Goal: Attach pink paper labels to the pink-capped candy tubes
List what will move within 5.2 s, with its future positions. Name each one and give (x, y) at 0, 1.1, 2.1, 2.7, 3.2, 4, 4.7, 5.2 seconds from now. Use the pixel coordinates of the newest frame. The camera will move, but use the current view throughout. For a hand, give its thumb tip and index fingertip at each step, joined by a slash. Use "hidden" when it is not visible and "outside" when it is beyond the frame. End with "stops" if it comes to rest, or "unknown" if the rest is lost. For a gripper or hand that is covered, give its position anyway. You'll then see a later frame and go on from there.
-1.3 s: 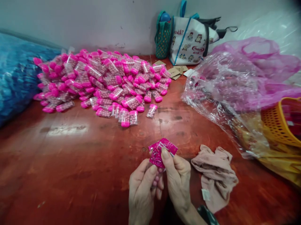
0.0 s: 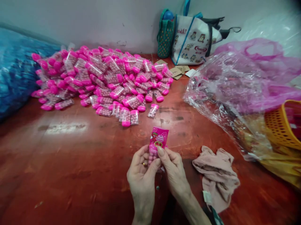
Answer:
pink printed label sleeve: (159, 140) (141, 144) (141, 142) (133, 153) (122, 151) (139, 167) (157, 187) (156, 178)
pink-capped clear candy tube: (154, 156) (147, 159) (147, 155) (144, 160) (146, 158) (168, 163) (169, 157) (171, 155)
left hand: (158, 158)/(148, 147) (143, 149)/(149, 152) unknown
right hand: (158, 150)/(151, 153) (152, 158)/(146, 166) (151, 162)/(147, 163) (145, 163)/(140, 156) (147, 161)/(142, 153) (166, 161)/(170, 151) (167, 155)/(176, 148) (169, 152)/(178, 146)

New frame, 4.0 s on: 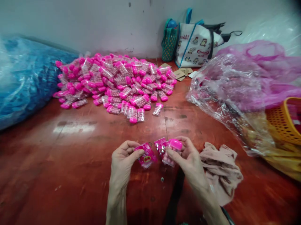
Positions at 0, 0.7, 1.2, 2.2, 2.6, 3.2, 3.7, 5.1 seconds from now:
pink printed label sleeve: (146, 155) (162, 173) (161, 166) (153, 150) (155, 150) (156, 157) (160, 159) (159, 165)
pink-capped clear candy tube: (172, 152) (173, 146) (174, 145) (172, 154) (173, 156) (173, 166) (176, 164) (164, 153)
left hand: (143, 149)/(139, 147) (163, 165)/(158, 156) (161, 158)/(156, 152) (148, 145)/(146, 142) (151, 147)/(148, 141) (150, 150)/(151, 151) (152, 156)/(154, 161) (168, 170)/(165, 162)
right hand: (170, 149)/(174, 142) (171, 144)/(179, 139) (173, 142)/(181, 137) (162, 153)/(167, 151) (164, 153)/(167, 150) (165, 161)/(167, 160) (169, 162)/(170, 160) (168, 147)/(164, 143)

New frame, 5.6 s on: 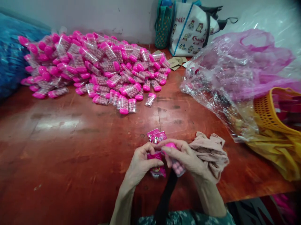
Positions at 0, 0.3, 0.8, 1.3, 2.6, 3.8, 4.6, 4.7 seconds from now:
pink printed label sleeve: (157, 167) (157, 174) (153, 159) (150, 152) (149, 155) (150, 152) (143, 152) (143, 153)
pink-capped clear candy tube: (174, 159) (174, 167) (174, 158) (169, 160) (165, 143) (154, 149) (147, 150) (146, 151)
left hand: (163, 162)/(154, 159) (164, 167)/(157, 160) (147, 168)/(146, 146) (142, 152)/(141, 148) (139, 157)/(137, 151) (148, 151)/(150, 148) (135, 154)/(140, 149) (135, 154)/(140, 150)
right hand: (164, 146)/(159, 147) (163, 163)/(160, 160) (163, 148)/(165, 152) (157, 150)/(160, 151) (166, 131)/(169, 134) (161, 139)/(160, 138) (158, 143)/(156, 142) (157, 143)/(155, 143)

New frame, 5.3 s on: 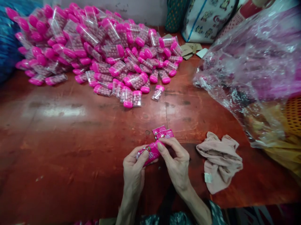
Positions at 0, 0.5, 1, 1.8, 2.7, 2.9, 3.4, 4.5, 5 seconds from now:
pink printed label sleeve: (149, 154) (144, 155) (146, 157) (147, 162) (145, 159) stops
left hand: (149, 151)/(148, 147) (143, 149)/(144, 148) (143, 152)/(149, 150) (148, 155)/(153, 156) (146, 154)/(151, 154) (145, 153)/(149, 156) (146, 152)/(149, 157) (146, 150)/(149, 153) (146, 150)/(148, 156)
right hand: (160, 146)/(158, 143) (151, 158)/(155, 149) (154, 156)/(157, 146) (151, 161)/(154, 147) (148, 161)/(152, 151) (147, 162)/(151, 152) (147, 162)/(149, 150) (151, 156)/(150, 146) (150, 157)/(150, 152)

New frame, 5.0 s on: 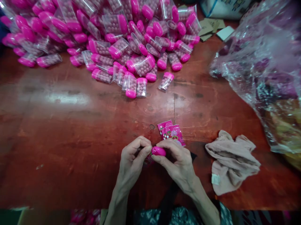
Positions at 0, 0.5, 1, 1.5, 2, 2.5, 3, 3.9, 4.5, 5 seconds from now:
pink printed label sleeve: (150, 157) (149, 148) (151, 152) (156, 158) (154, 153) (149, 146) (150, 148) (161, 152) (199, 179) (217, 188)
pink-capped clear candy tube: (156, 153) (155, 149) (155, 153) (160, 159) (159, 153) (154, 146) (155, 147) (166, 152) (201, 171) (215, 179)
left hand: (150, 148)/(152, 154) (152, 153)/(151, 146) (150, 151)/(154, 148) (155, 154)/(159, 151) (154, 147)/(158, 147) (150, 147)/(151, 141) (151, 146)/(154, 144) (160, 153)/(165, 150) (190, 157)/(189, 145) (202, 166)/(198, 153)
right hand: (154, 156)/(155, 151) (157, 151)/(162, 146) (170, 146)/(162, 142) (168, 150)/(163, 155) (169, 143)/(167, 150) (168, 149)/(166, 142) (162, 150)/(159, 144) (174, 154)/(171, 148) (205, 178)/(218, 158) (226, 165)/(229, 163)

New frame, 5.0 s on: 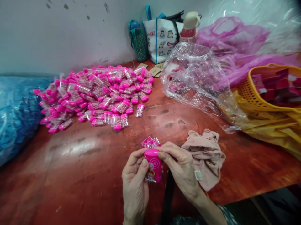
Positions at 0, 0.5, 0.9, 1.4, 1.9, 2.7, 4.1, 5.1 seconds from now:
pink printed label sleeve: (154, 169) (158, 167) (158, 168) (157, 168) (160, 163) (153, 160) (155, 162) (148, 156)
pink-capped clear candy tube: (153, 164) (156, 159) (156, 161) (154, 162) (156, 161) (153, 163) (152, 164) (145, 156)
left hand: (149, 159)/(146, 152) (151, 162)/(147, 155) (147, 163)/(152, 158) (145, 161)/(148, 163) (148, 154)/(149, 149) (150, 163)/(154, 157) (150, 168)/(151, 160) (139, 153)/(139, 149)
right hand: (158, 154)/(152, 151) (152, 159)/(151, 149) (153, 153)/(150, 152) (150, 155)/(149, 154) (148, 167)/(150, 153) (156, 165)/(149, 163) (156, 161)/(153, 159) (151, 161)/(148, 157)

